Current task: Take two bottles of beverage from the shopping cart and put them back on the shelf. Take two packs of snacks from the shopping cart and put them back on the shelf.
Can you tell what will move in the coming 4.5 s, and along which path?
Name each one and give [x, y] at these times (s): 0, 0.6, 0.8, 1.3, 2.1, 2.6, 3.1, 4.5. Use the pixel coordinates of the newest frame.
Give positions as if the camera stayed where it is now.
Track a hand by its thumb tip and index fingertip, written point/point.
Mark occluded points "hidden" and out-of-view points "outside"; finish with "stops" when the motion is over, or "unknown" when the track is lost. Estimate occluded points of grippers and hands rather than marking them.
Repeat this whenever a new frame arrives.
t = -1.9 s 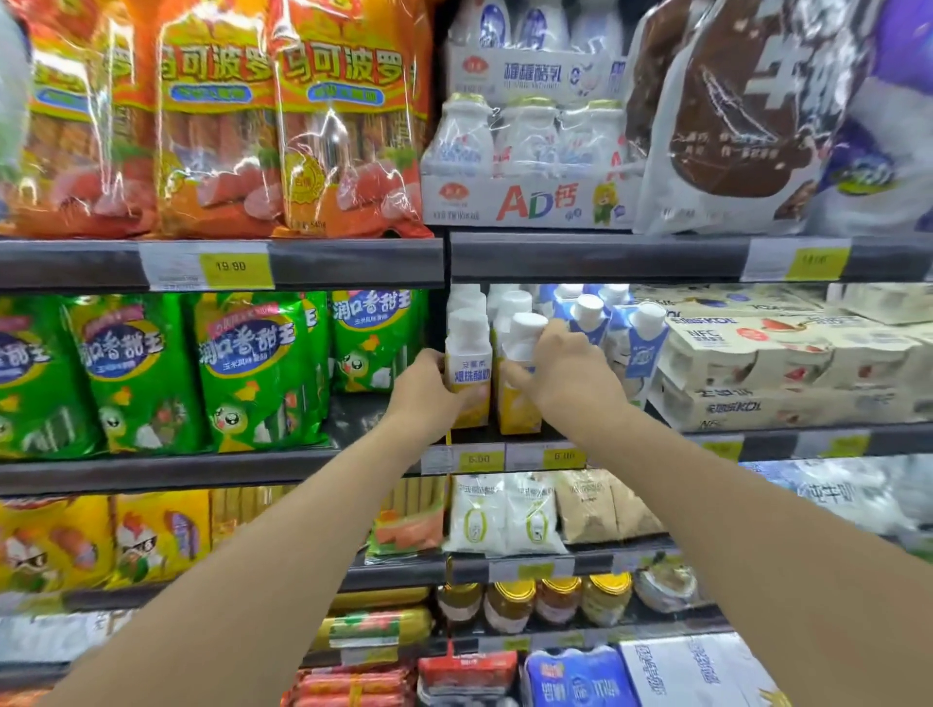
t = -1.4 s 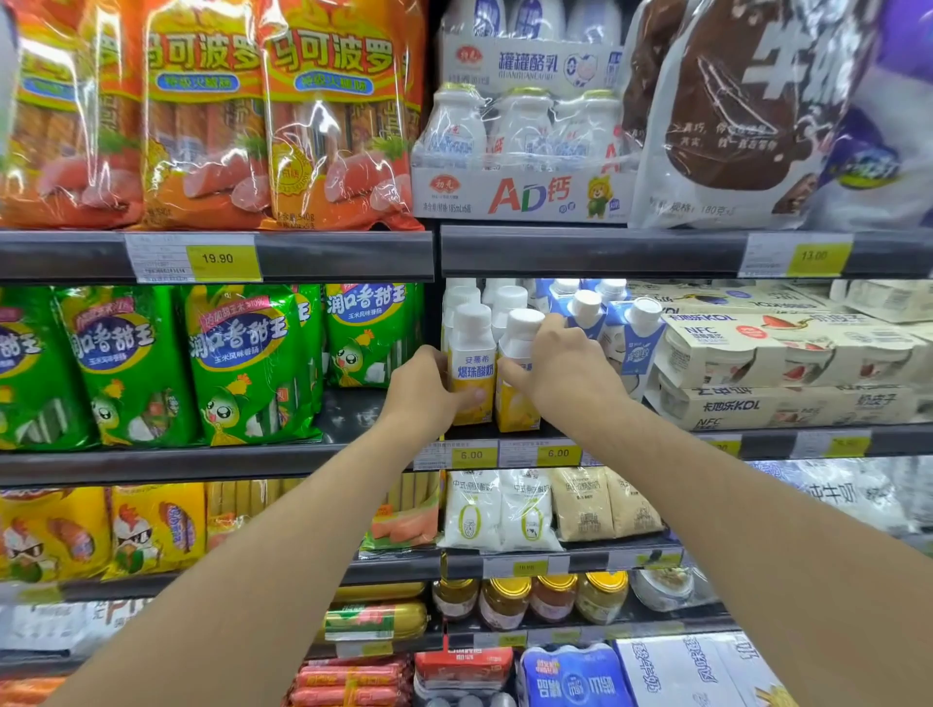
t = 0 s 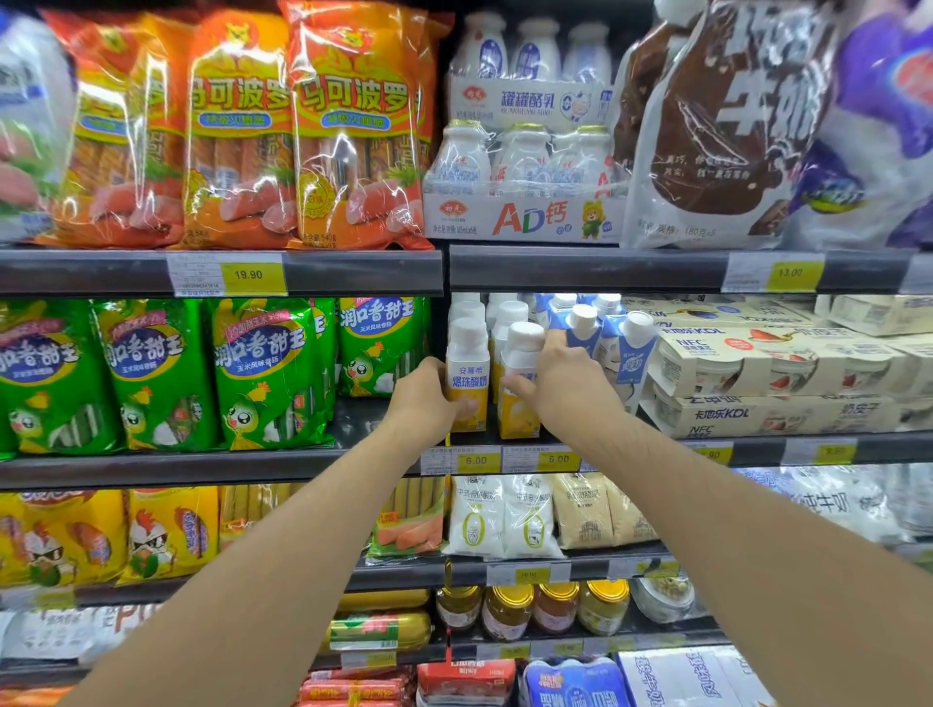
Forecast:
left hand: [477, 398]/[455, 372] [491, 452]/[449, 434] [611, 515]/[557, 455] outside outside outside outside outside
right hand: [507, 373]/[543, 351] [562, 418]/[607, 422] [687, 497]/[717, 468] outside unknown

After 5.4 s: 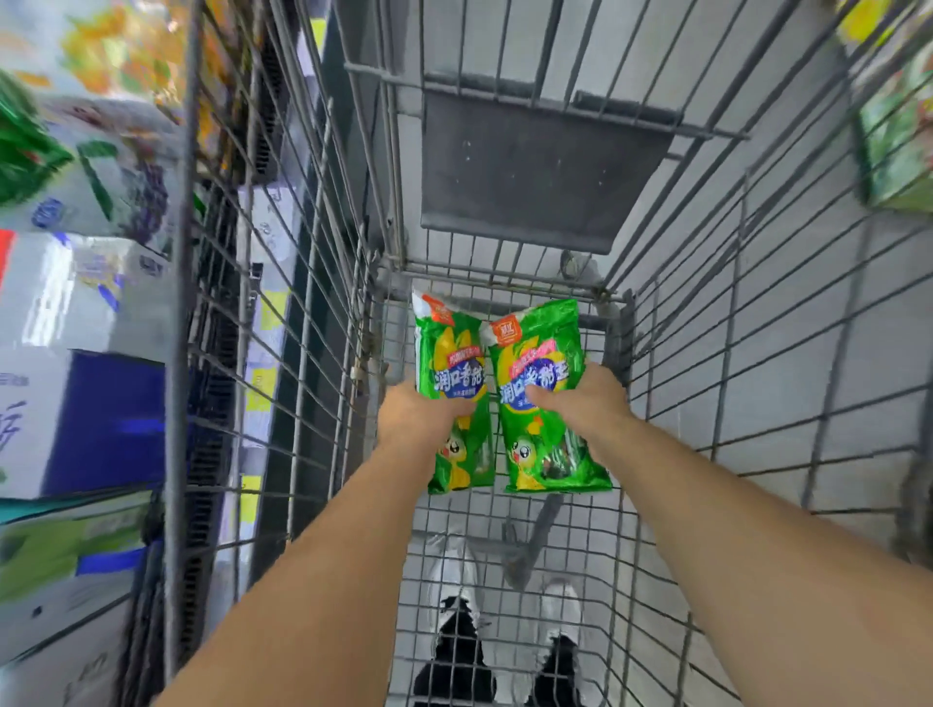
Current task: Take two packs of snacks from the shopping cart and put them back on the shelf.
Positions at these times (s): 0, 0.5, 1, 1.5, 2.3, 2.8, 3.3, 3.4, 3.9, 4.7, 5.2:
green corn sausage pack: [455, 394] [380, 248] hidden hidden hidden hidden hidden hidden hidden hidden hidden
green corn sausage pack: [544, 396] [858, 150] hidden hidden hidden hidden hidden hidden hidden hidden hidden
left hand: [476, 407]/[455, 400] [530, 270]/[437, 236] unknown
right hand: [518, 388]/[554, 385] [789, 206]/[766, 164] unknown

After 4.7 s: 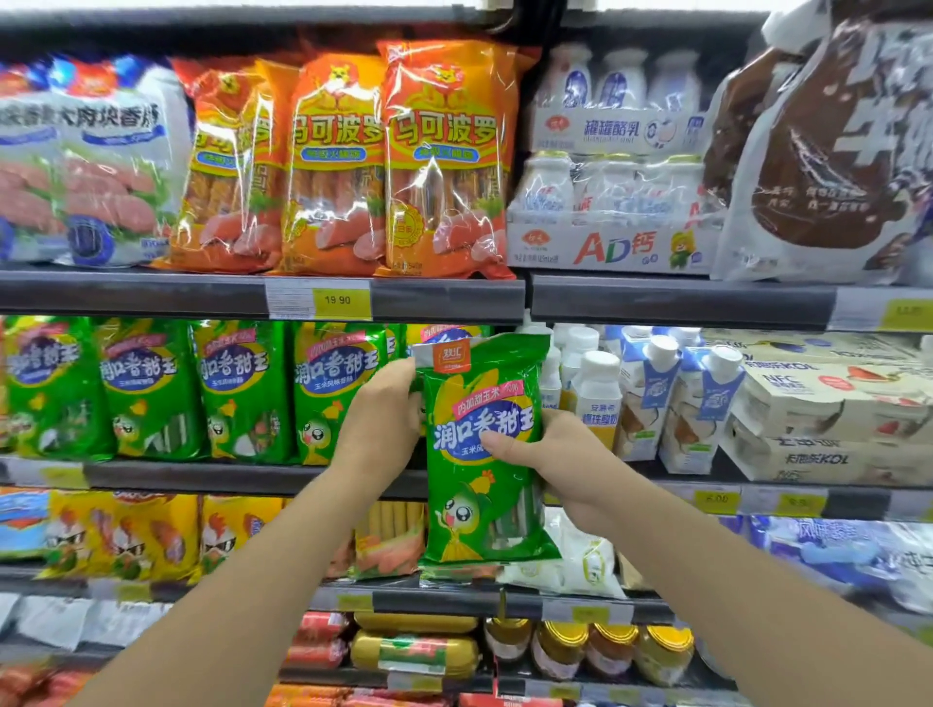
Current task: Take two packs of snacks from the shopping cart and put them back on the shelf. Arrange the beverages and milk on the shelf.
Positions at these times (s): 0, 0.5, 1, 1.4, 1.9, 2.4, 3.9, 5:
white and yellow yogurt drink bottle: [550, 382] [550, 382] [550, 382] [550, 382] [536, 402] [536, 398] stops
green corn sausage pack: [485, 448] [440, 392] stops
left hand: [412, 395]/[421, 377] [427, 463]/[404, 385] [432, 443]/[421, 387] [438, 443]/[419, 403] [551, 451]/[520, 400] [560, 447]/[524, 409] [680, 398]/[644, 338] [660, 376]/[636, 327]
right hand: [480, 438]/[485, 430] [411, 359]/[448, 356] [427, 382]/[464, 392] [460, 434]/[479, 444] [598, 463]/[622, 470] [574, 456]/[610, 474] [688, 468]/[717, 459] [676, 453]/[699, 458]

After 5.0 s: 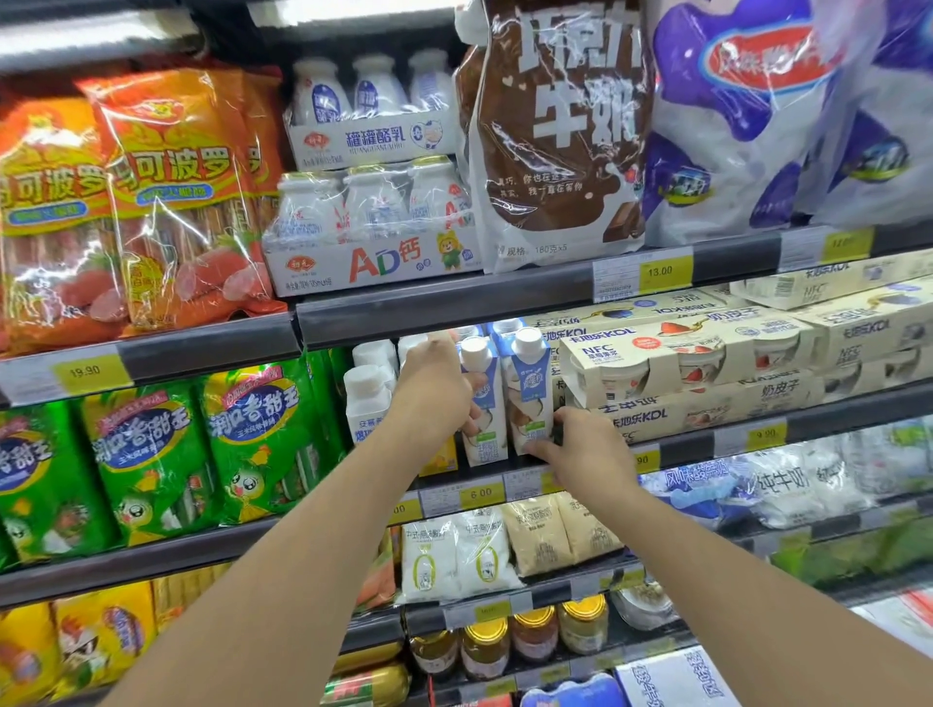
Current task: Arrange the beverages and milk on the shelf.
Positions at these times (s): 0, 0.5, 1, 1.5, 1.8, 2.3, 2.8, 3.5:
left hand: [475, 373]/[452, 327] [471, 379]/[458, 346] [475, 410]/[441, 353] [397, 470]/[354, 425] [398, 455]/[366, 432] [396, 478]/[364, 435] [391, 469]/[368, 438] [367, 481]/[344, 444]
right hand: [523, 440]/[548, 439] [512, 431]/[544, 438] [514, 434]/[553, 440] [518, 454]/[548, 444] [525, 465]/[556, 449] [442, 464]/[466, 480] [440, 461]/[462, 472] [459, 464]/[485, 469]

